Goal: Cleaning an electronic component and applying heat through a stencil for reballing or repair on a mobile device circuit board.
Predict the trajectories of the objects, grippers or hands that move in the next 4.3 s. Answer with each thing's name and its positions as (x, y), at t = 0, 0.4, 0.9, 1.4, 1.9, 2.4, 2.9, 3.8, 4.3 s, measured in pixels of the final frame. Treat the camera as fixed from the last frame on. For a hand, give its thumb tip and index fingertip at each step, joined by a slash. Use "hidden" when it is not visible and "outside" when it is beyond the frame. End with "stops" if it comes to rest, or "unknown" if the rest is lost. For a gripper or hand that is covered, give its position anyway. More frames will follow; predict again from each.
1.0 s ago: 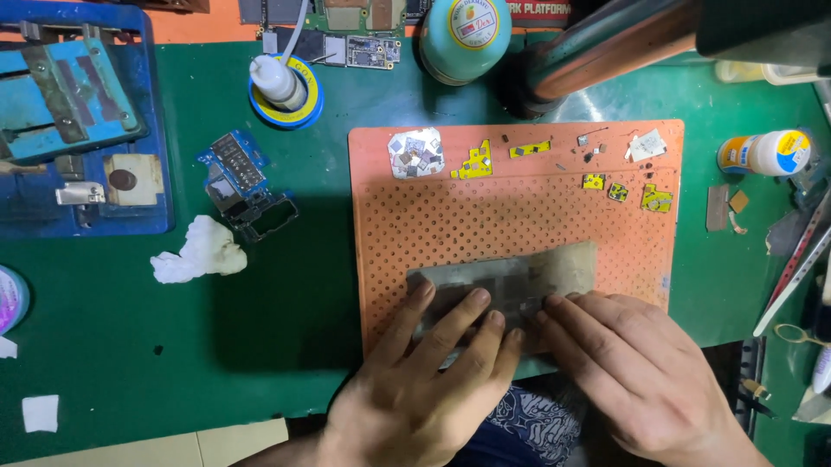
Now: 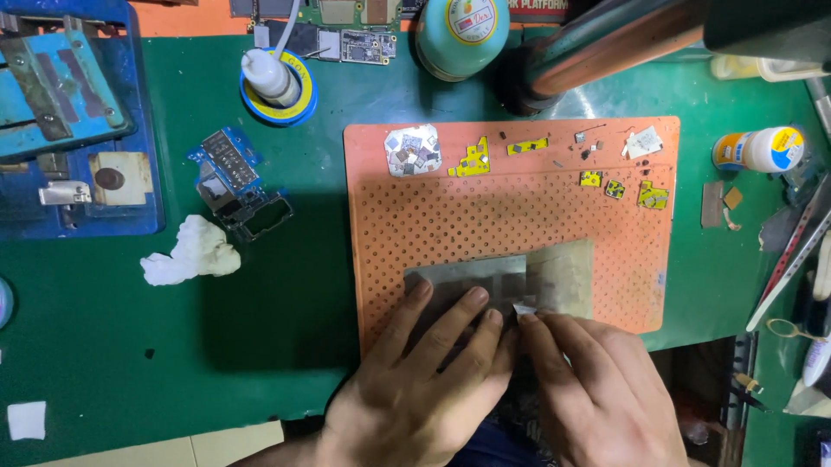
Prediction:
gray metal reballing stencil: (469, 305) (471, 306) (467, 307) (477, 310) (484, 307) (493, 309) (496, 311) (520, 320) (190, 412)
small taped scraper blade: (525, 310) (521, 313) (519, 314) (585, 311) (718, 294) (714, 286) stops
left hand: (497, 368)/(519, 334) (502, 367)/(521, 334) (499, 371)/(519, 338) (492, 383)/(525, 343) (504, 363)/(532, 336) (505, 377)/(538, 334) (511, 362)/(534, 327) (546, 381)/(558, 346) (128, 404)/(163, 363)
right hand: (537, 374)/(531, 321) (538, 361)/(531, 318) (532, 363)/(528, 319) (593, 340)/(589, 312) (726, 306)/(733, 300) (716, 316)/(733, 294) (689, 327)/(693, 313) (561, 408)/(562, 386) (654, 405)/(652, 412)

